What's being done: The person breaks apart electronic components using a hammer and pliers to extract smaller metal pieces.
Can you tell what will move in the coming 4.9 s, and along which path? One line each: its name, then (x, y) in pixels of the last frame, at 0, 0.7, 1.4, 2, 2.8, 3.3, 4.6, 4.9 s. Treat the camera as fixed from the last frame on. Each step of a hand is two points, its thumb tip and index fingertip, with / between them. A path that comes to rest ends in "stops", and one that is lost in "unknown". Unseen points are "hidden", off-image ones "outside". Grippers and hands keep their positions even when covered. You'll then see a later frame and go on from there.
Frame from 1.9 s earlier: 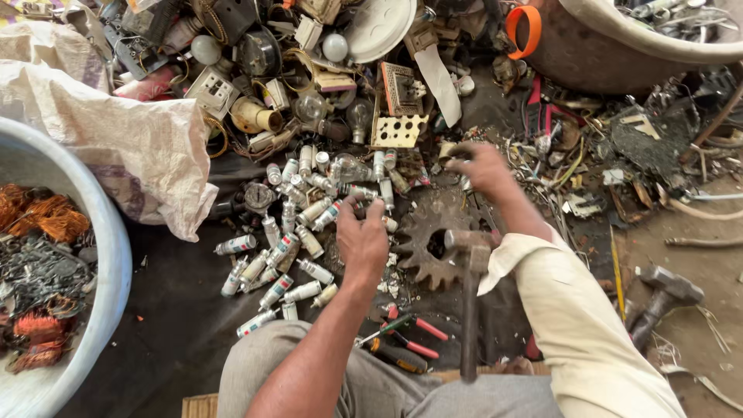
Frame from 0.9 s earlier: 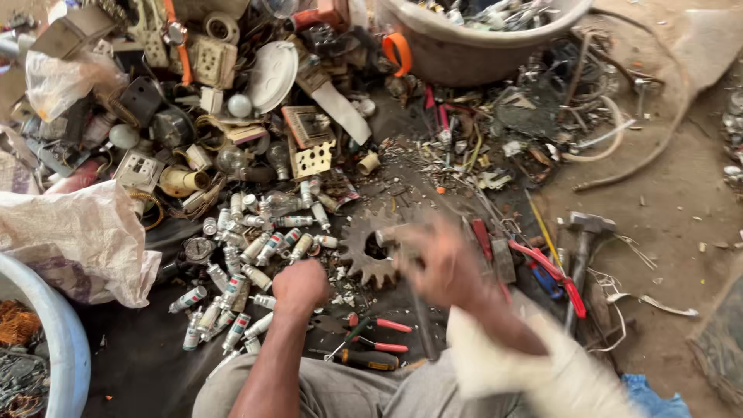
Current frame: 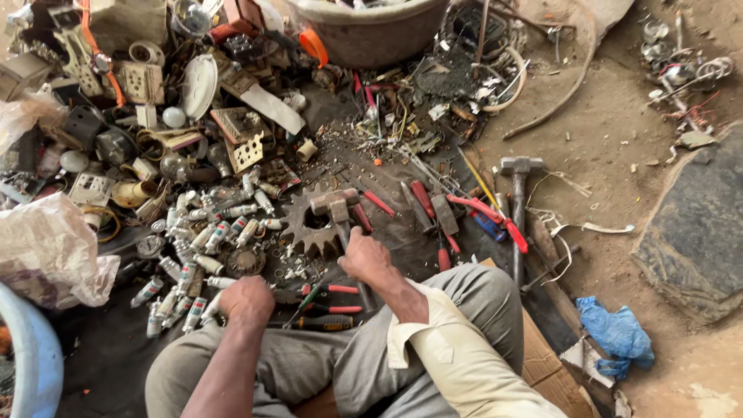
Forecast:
hammer with rusty head: (345, 230) (336, 231) (339, 211) (340, 211) (399, 218) (358, 192) (324, 223) (334, 203)
left hand: (258, 291)/(255, 293) (281, 246)/(275, 238) (286, 247)/(282, 249) (281, 247)/(281, 246) (289, 242)/(281, 245) (275, 243)/(276, 234) (279, 241)/(283, 234) (291, 238)/(285, 244)
right hand: (343, 260)/(359, 240) (320, 244)/(328, 250) (324, 237)/(326, 242) (326, 240)/(334, 239) (344, 233)/(339, 235) (335, 233)/(342, 238) (323, 241)/(339, 254) (333, 232)/(336, 238)

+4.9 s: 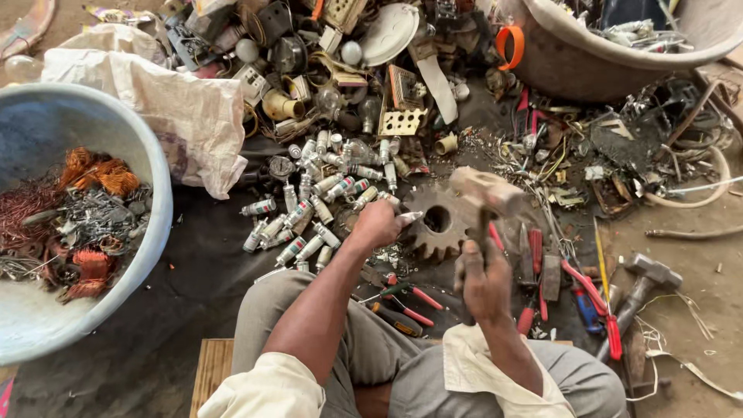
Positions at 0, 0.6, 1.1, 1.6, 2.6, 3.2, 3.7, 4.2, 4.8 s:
hammer with rusty head: (483, 218) (508, 246) (444, 247) (477, 234) (457, 231) stops
white cylindrical component: (407, 218) (410, 218) (407, 220) (410, 218) (424, 238) (412, 224) (391, 217) (403, 223) (407, 230)
left hand: (406, 221)/(395, 222) (405, 224)/(394, 225) (393, 224)/(387, 226) (391, 219)/(394, 214) (416, 239)/(425, 226) (408, 230)/(414, 215) (399, 227)/(386, 221) (400, 228)/(404, 214) (400, 229)/(414, 217)
right hand: (470, 246)/(463, 251) (483, 268)/(472, 262) (438, 264)/(453, 254) (463, 250)/(456, 253) (431, 246)/(425, 240) (440, 252)/(434, 234) (436, 240)/(428, 238) (432, 251)/(427, 243) (422, 252)/(419, 236)

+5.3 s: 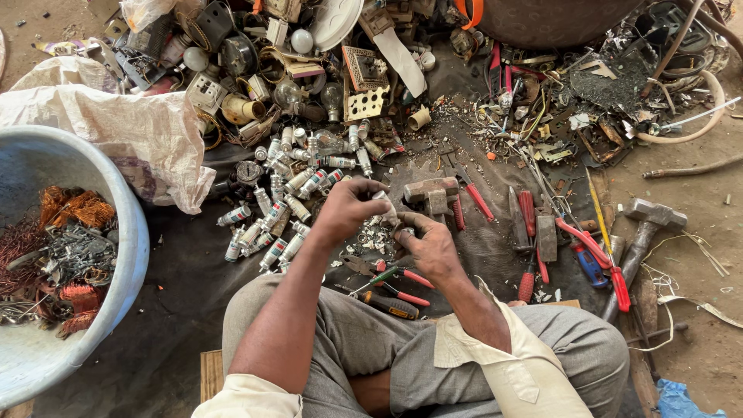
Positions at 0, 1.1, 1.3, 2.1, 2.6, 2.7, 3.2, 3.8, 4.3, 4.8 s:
white cylindrical component: (385, 207) (399, 213) hidden hidden hidden hidden hidden hidden hidden hidden
left hand: (384, 210)/(385, 194) (398, 220)/(397, 207) (400, 218)/(403, 211) (394, 208)/(391, 208) (399, 216)/(401, 218) (400, 218)/(402, 220) (399, 212)/(403, 207) (397, 211)/(400, 212) (400, 212)/(401, 206) (401, 214)/(396, 214)
right hand: (397, 234)/(392, 218) (409, 223)/(409, 195) (406, 220)/(404, 193) (402, 217)/(401, 202) (395, 226)/(399, 215) (397, 224)/(398, 213) (410, 216)/(403, 202) (404, 220)/(396, 207) (411, 210)/(405, 199) (409, 215)/(402, 204)

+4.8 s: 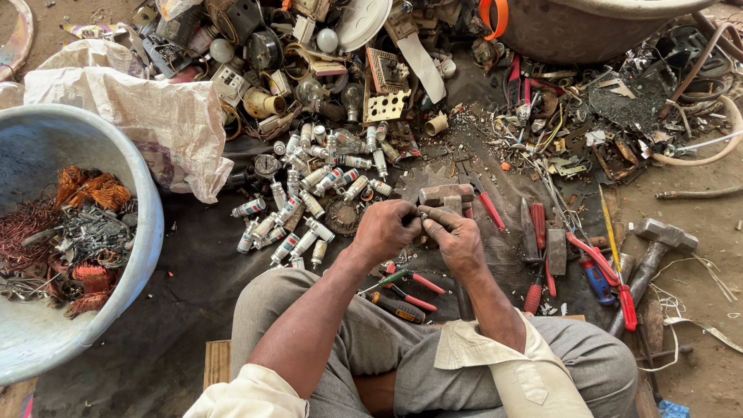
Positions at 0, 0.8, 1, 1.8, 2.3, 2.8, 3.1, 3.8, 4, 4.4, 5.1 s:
white cylindrical component: hidden hidden hidden hidden hidden (375, 220) (372, 221) (388, 236) (390, 237) (395, 239) (399, 239)
thin green screwdriver: (387, 280) (387, 280) (387, 280) (387, 280) (387, 280) (413, 241) (430, 217) (420, 220) (415, 217) (418, 218) (421, 212)
small metal end cap: (423, 216) (431, 217) hidden hidden hidden hidden hidden (407, 206) (405, 203) (410, 211) (409, 201)
left hand: (419, 221)/(414, 220) (425, 224)/(433, 211) (423, 227)/(437, 213) (432, 234)/(429, 224) (427, 219)/(431, 209) (383, 174)/(394, 173) (380, 178)/(392, 173) (397, 195)/(408, 196) (394, 194)/(404, 193) (405, 202)/(410, 189) (405, 201)/(412, 188)
right hand: (427, 222)/(420, 211) (439, 215)/(425, 210) (442, 217)/(429, 209) (442, 222)/(430, 217) (433, 218)/(432, 189) (383, 287)/(383, 282) (421, 234)/(418, 221) (418, 230)/(417, 214) (413, 230)/(409, 215) (423, 227)/(412, 218) (428, 223)/(428, 211)

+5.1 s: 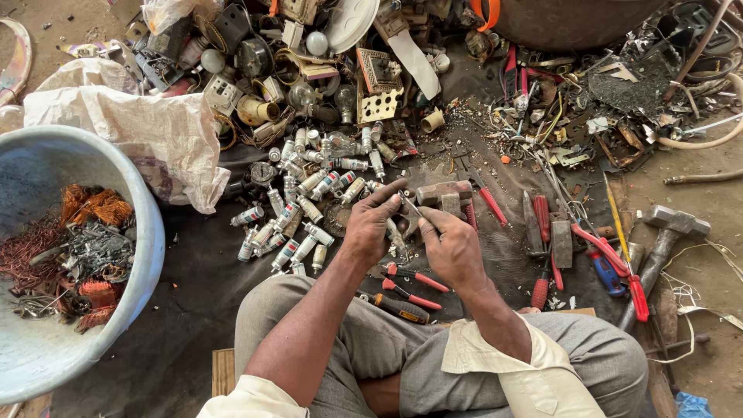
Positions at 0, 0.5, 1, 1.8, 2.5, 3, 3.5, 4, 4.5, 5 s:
white cylindrical component: (395, 236) (393, 237) (384, 243) (366, 230) (363, 229) (354, 211) (345, 213) (350, 221) (353, 225) (357, 214)
red and black handled pliers: (403, 280) (403, 280) (403, 280) (403, 280) (390, 278) (393, 246) (381, 256) (403, 244) stops
thin green screwdriver: (413, 208) (417, 213) (413, 219) (399, 259) (387, 295) stops
small metal end cap: (403, 197) (407, 204) (403, 212) (387, 203) (373, 186) (364, 174) (369, 179) (373, 184) (382, 189) hidden
left hand: (398, 197)/(405, 183) (400, 199)/(412, 192) (397, 205)/(410, 200) (382, 196)/(390, 192) (378, 195)/(380, 177) (356, 173)/(361, 165) (350, 167)/(357, 160) (369, 178)/(374, 171) (377, 187)/(381, 179) (358, 169)/(361, 166)
right hand: (421, 219)/(421, 206) (424, 230)/(423, 213) (428, 229)/(422, 216) (421, 231)/(415, 226) (416, 275)/(417, 268) (413, 282)/(402, 266) (404, 298)/(379, 265) (415, 283)/(392, 246) (416, 284)/(394, 254) (390, 278)/(392, 256)

